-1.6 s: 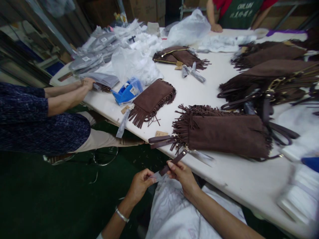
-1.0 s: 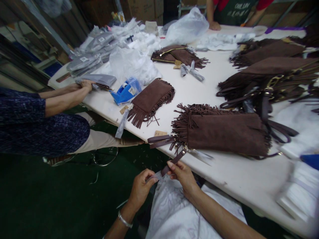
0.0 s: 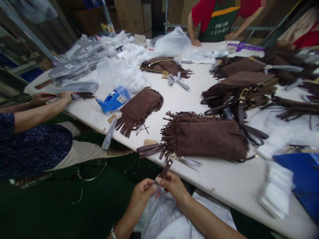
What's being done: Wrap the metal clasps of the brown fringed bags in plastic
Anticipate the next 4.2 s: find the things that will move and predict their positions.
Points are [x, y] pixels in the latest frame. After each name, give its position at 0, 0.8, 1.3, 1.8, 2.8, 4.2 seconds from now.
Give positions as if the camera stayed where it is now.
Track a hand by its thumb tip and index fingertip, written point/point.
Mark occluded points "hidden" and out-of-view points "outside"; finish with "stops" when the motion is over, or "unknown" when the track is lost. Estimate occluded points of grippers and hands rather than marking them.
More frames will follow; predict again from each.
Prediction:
clear plastic sleeve: [153, 196] [142, 198] [157, 190] [155, 193] [174, 167] [169, 181]
left hand: [158, 185]/[158, 186] [153, 182]/[152, 185] [170, 170]/[169, 171] [173, 169]/[170, 171] [180, 161]/[180, 163] [179, 164]/[175, 164]
right hand: [156, 178]/[158, 179] [170, 162]/[170, 168] [172, 163]/[172, 168] [185, 165]/[179, 161] [183, 161]/[179, 153] [188, 163]/[183, 158]

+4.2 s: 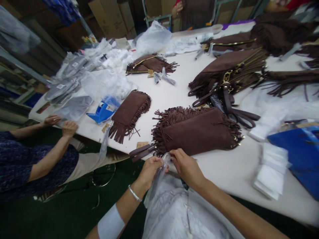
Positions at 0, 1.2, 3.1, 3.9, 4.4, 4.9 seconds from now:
clear plastic sleeve: [157, 179] [156, 194] hidden hidden hidden [154, 192]
piece of clear tape: hidden hidden hidden outside outside [298, 195]
left hand: [165, 162]/[163, 162] [162, 169]/[163, 170] unknown
right hand: [174, 159]/[170, 155] [167, 172]/[163, 175] outside outside outside [297, 200]/[299, 197]

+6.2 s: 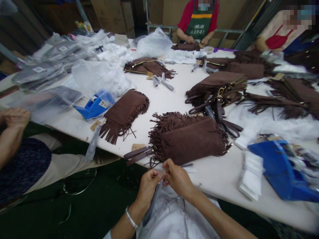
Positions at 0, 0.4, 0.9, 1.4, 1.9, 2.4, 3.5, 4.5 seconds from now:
clear plastic sleeve: [156, 198] [154, 198] [159, 179] [143, 193] [141, 191] [165, 176] [157, 202] [162, 192]
left hand: [163, 174]/[163, 177] [161, 172]/[162, 175] [160, 171]/[161, 175] [161, 178]/[165, 177] [163, 184]/[168, 177] [164, 179]/[164, 182] [166, 184]/[166, 183] [170, 180]/[168, 187]
right hand: [167, 175]/[164, 169] [167, 177]/[165, 170] [168, 176]/[168, 175] [167, 176]/[165, 179] [168, 173]/[168, 178] stops

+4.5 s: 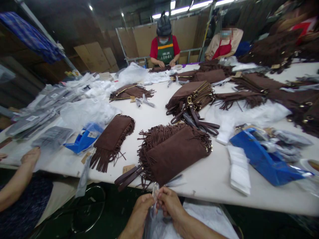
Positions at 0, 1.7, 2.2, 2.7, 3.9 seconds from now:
clear plastic sleeve: [152, 212] hidden hidden [144, 188] [152, 210]

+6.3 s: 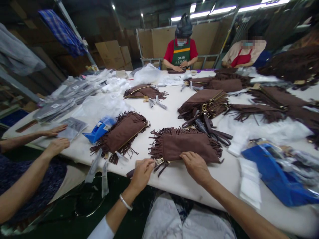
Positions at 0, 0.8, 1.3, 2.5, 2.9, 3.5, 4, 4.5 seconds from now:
brown fringed bag: [185, 146] [182, 152] [186, 153] stops
clear plastic sleeve: hidden hidden hidden [262, 195] [249, 211] [186, 205] [167, 203] [160, 200]
left hand: [153, 165]/[156, 163] [151, 175]/[153, 173] unknown
right hand: [186, 160]/[180, 156] [189, 173]/[186, 168] [254, 199]/[258, 196] [270, 217]/[265, 217] [270, 225]/[268, 229] [189, 200]/[191, 205] [175, 183]/[176, 182] [170, 185]/[173, 183]

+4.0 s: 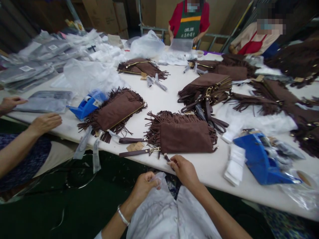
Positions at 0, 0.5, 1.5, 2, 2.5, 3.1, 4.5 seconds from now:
clear plastic sleeve: [160, 181] [154, 177] [154, 178] [156, 174] [159, 172] [157, 174] [167, 172]
left hand: [161, 181]/[158, 185] [154, 179]/[152, 182] [153, 180]/[151, 184] [156, 177]/[154, 181] [160, 170]/[159, 174] [157, 175]/[157, 180] [166, 162]/[166, 163]
right hand: [171, 163]/[171, 162] [165, 165]/[168, 164] [158, 161]/[164, 164] [157, 161]/[163, 165] [158, 162]/[164, 165] [162, 159]/[163, 166] [172, 162]/[171, 169]

